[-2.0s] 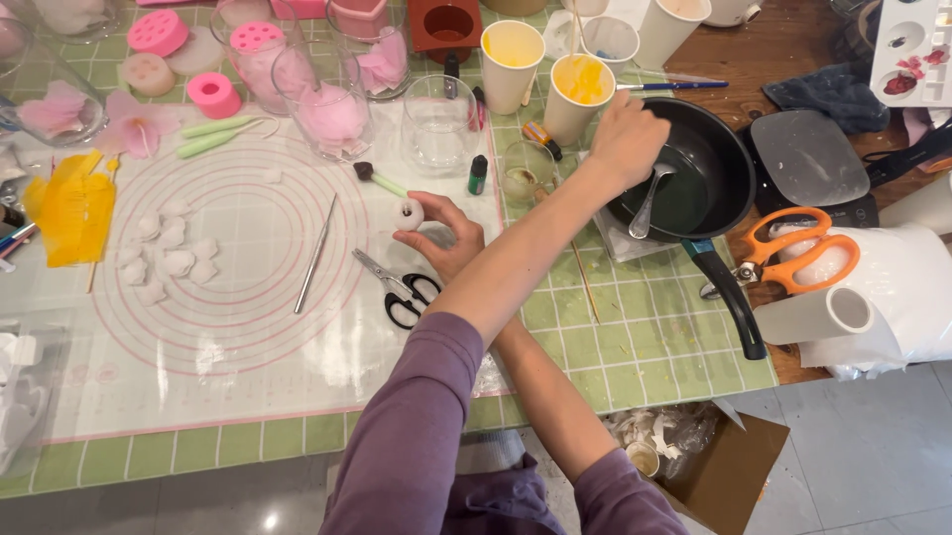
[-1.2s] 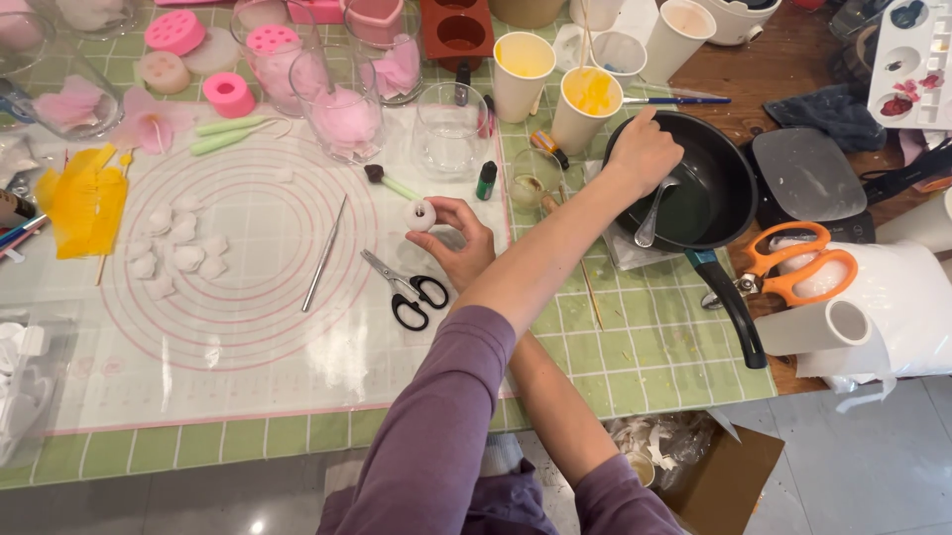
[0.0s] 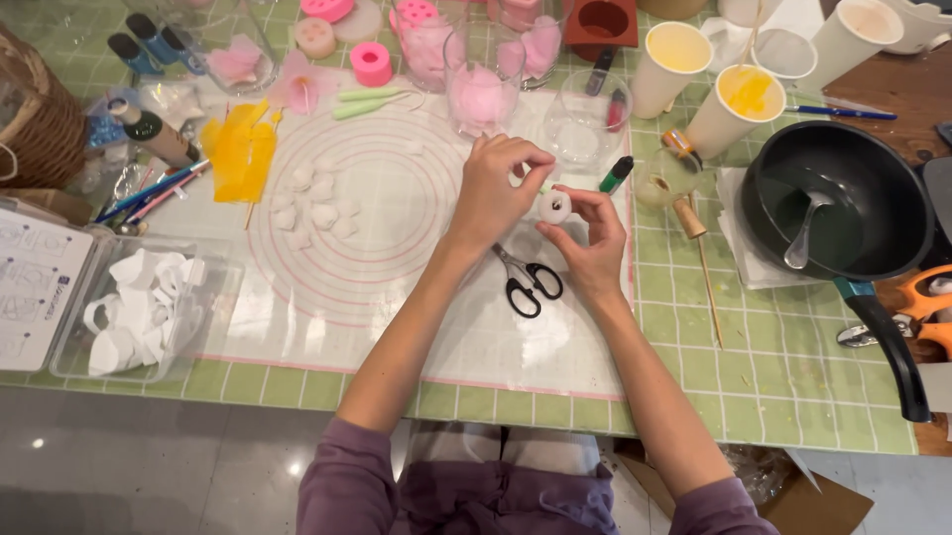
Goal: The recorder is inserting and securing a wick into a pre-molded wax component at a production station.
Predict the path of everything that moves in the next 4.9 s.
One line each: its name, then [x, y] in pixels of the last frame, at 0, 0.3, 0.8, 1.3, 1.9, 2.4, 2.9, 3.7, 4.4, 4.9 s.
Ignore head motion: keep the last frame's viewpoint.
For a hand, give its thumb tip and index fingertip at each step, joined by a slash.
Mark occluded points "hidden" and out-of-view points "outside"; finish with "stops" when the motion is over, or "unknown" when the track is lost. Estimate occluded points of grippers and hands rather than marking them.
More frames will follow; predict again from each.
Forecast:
left hand: [547, 169]/[548, 166] [541, 180]/[543, 174] [547, 191]/[550, 184] [548, 193]/[552, 187] [548, 193]/[554, 185] [542, 183]/[551, 176] [541, 190]/[555, 182] [554, 197]/[560, 190] stops

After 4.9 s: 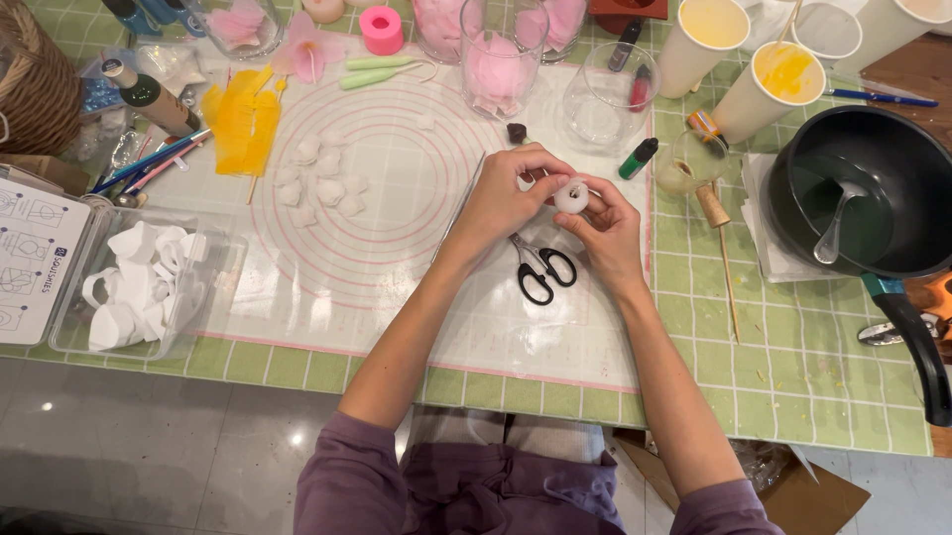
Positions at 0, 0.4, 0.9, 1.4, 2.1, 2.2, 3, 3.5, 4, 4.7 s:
white wax flower bud: [571, 196] [571, 197] [570, 198] [569, 198] [586, 185] [586, 187] [595, 186] [582, 187] [591, 193] [591, 188]
left hand: [566, 183]/[573, 175] [566, 183]/[572, 177] [566, 185]/[572, 179] [566, 185]/[573, 178] [554, 174]/[568, 140] [556, 177]/[571, 143] [408, 125]/[421, 99] [305, 174]/[310, 162] [557, 85]/[546, 74] [819, 155]/[827, 161]
right hand: [556, 218]/[569, 176] [554, 218]/[568, 182] [554, 219]/[570, 183] [555, 219]/[578, 185] [564, 206]/[590, 165] [565, 205]/[590, 166] [580, 205]/[602, 169] [567, 208]/[589, 169] [566, 213]/[596, 173] [566, 207]/[589, 167]

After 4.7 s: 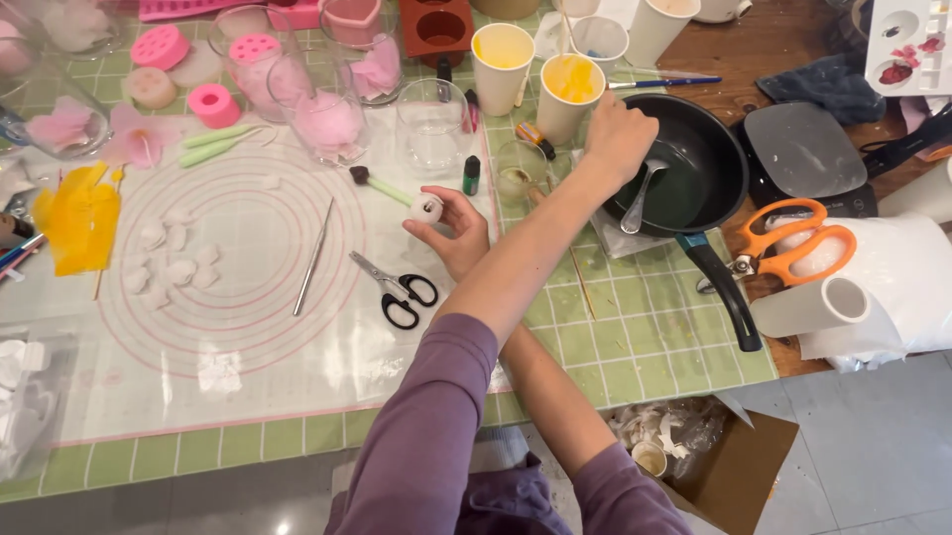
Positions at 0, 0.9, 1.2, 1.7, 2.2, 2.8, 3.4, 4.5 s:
white wax petal: hidden [552, 89] [365, 162] [391, 193] hidden hidden hidden hidden
left hand: [626, 143]/[634, 147] [545, 81]/[542, 73] [381, 153]/[378, 148] [390, 193]/[386, 187] [402, 198]/[400, 196] stops
right hand: [406, 227]/[422, 189] [428, 230]/[437, 191] [413, 235]/[434, 196] [409, 230]/[424, 195] stops

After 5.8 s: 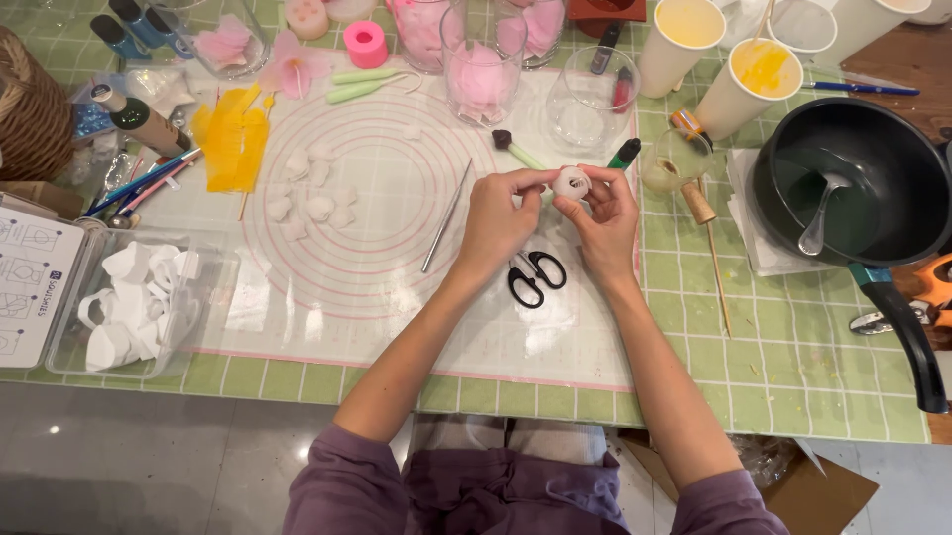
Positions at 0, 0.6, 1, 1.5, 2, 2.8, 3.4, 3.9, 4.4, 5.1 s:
white wax flower bud: [571, 183] [568, 187] [569, 189] [593, 186] [590, 186] [585, 187] [589, 183] [576, 184] [579, 192] [573, 192]
left hand: [533, 193]/[556, 171] [535, 192]/[556, 165] [543, 191]/[567, 172] [558, 196]/[583, 168] [596, 233]/[594, 158] [590, 211]/[586, 169] [594, 210]/[583, 158] [570, 202]/[569, 148] [361, 132]/[377, 106] [328, 124]/[325, 120]
right hand: [555, 201]/[579, 170] [552, 205]/[576, 174] [552, 206]/[577, 172] [573, 200]/[608, 170] [573, 199]/[611, 171] [580, 199]/[610, 170] [578, 197]/[604, 161] [564, 202]/[581, 164] [558, 210]/[582, 173] [550, 212]/[577, 175]

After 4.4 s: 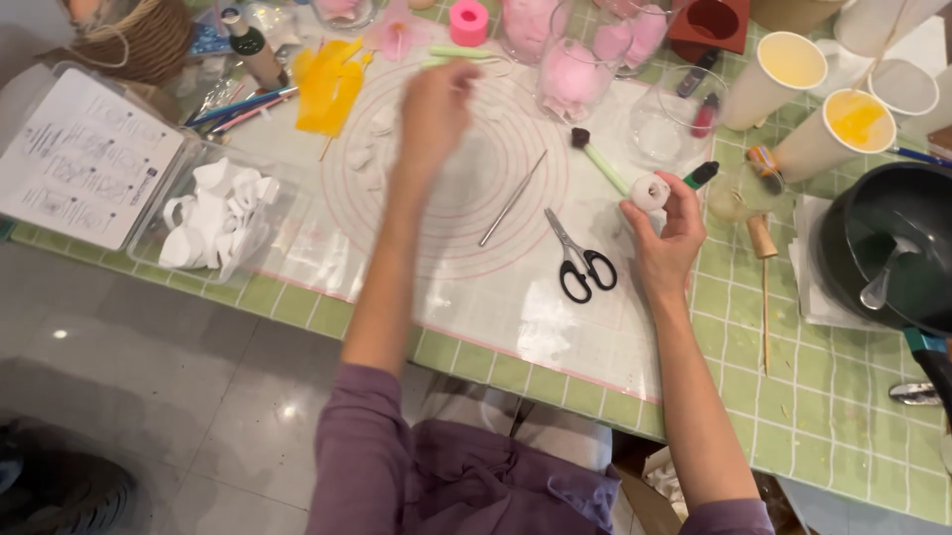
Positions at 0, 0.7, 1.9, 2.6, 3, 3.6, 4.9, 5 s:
white wax petal: hidden hidden hidden [876, 129] [652, 150] [646, 165] hidden hidden
left hand: [456, 93]/[477, 72] [425, 80]/[424, 75] [882, 202]/[873, 215] [860, 115]/[863, 107] [640, 138]/[646, 140] [643, 168]/[646, 168] [641, 179]/[645, 175] [641, 180]/[645, 175]

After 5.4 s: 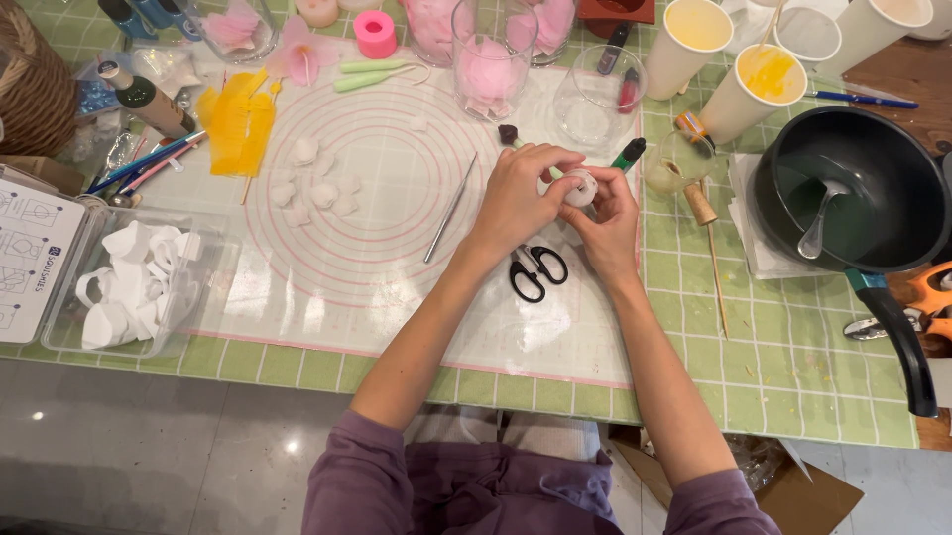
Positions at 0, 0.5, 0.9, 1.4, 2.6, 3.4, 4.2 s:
white wax flower bud: [580, 187] [581, 184] [585, 185] [586, 185] [598, 188] [603, 187] [594, 191]
left hand: [578, 182]/[582, 163] [559, 180]/[572, 173] [566, 184]/[575, 176] [564, 183]/[574, 171] [603, 213]/[599, 166] [599, 212]/[601, 166] [584, 190]/[588, 178]
right hand: [554, 206]/[580, 172] [558, 201]/[583, 173] [561, 201]/[592, 174] [559, 203]/[596, 152] [583, 198]/[605, 169] [579, 198]/[611, 162] [577, 200]/[601, 169]

